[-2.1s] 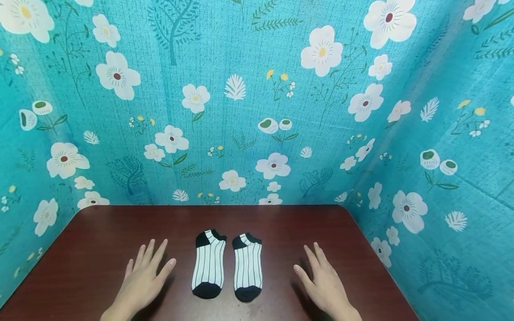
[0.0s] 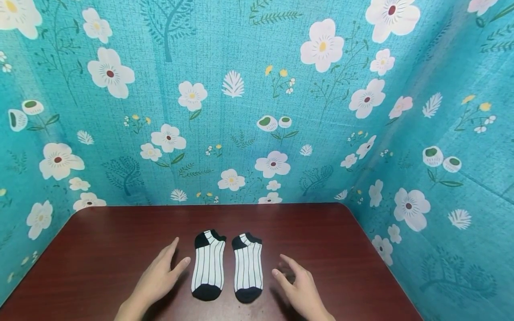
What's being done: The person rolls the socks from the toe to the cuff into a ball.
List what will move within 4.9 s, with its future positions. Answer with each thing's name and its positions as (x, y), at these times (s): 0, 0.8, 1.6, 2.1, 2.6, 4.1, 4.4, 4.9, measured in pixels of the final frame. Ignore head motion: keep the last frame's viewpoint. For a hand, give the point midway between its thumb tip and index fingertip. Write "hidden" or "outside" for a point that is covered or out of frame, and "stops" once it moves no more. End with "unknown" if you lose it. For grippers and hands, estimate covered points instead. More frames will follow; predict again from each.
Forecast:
left hand: (187, 249) (191, 247) (196, 244) (199, 243) (199, 243) (204, 237) stops
right hand: (280, 264) (264, 270) (251, 273) (241, 275) (231, 279) (213, 290) stops

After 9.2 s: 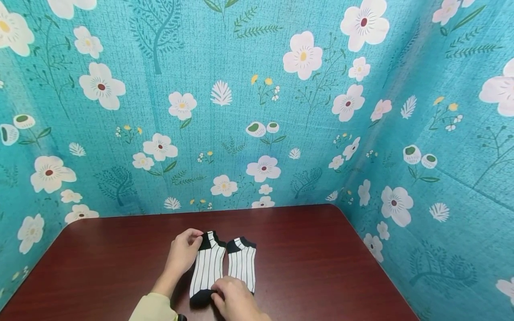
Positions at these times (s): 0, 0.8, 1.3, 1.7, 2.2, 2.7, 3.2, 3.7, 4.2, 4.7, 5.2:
white striped ankle sock with black toe and heel: (209, 268) (214, 267) (219, 267) (224, 266) (229, 266) (233, 265) (238, 266) stops
left hand: (205, 236) (212, 235) (217, 235) (222, 236) (226, 235) (230, 234) (233, 236) (235, 238) stops
right hand: (215, 295) (221, 292) (228, 291) (234, 291) (240, 291) (244, 288) (250, 286) (251, 287) (249, 292) stops

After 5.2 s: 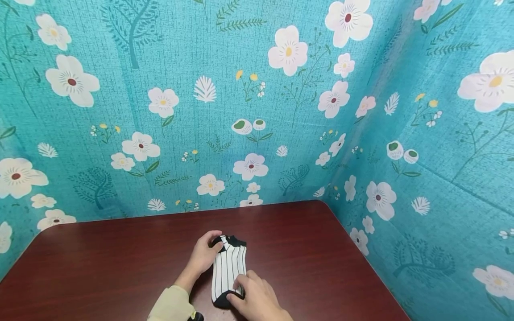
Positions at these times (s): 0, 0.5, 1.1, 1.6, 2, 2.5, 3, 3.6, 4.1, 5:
left hand: (226, 238) (223, 240) (229, 281) (229, 296) (228, 298) (228, 299) (231, 300) (230, 295) (230, 294) (231, 299)

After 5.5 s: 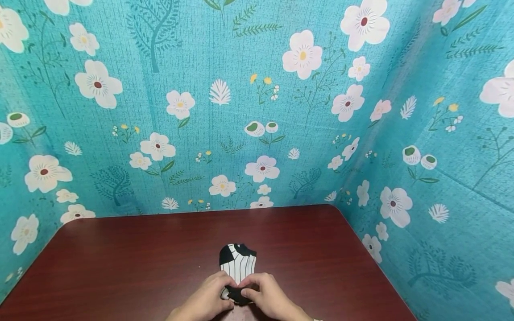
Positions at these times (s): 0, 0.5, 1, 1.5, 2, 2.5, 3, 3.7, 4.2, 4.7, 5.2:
left hand: (240, 300) (241, 297) (242, 295) (241, 292) (239, 290) (239, 287) (239, 290) (241, 293) (241, 289) (241, 284) (243, 288)

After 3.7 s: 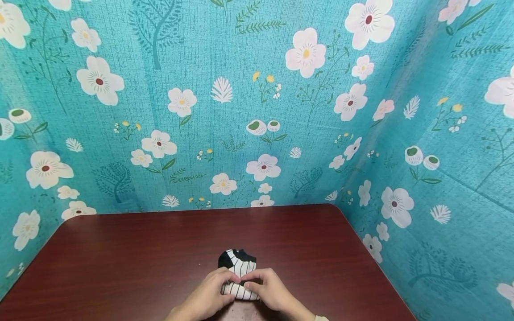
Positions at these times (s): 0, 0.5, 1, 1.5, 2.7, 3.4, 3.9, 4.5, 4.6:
white striped ankle sock with black toe and heel: (247, 269) (246, 270) (245, 271) (245, 274) (243, 278) stops
left hand: (242, 292) (241, 288) stops

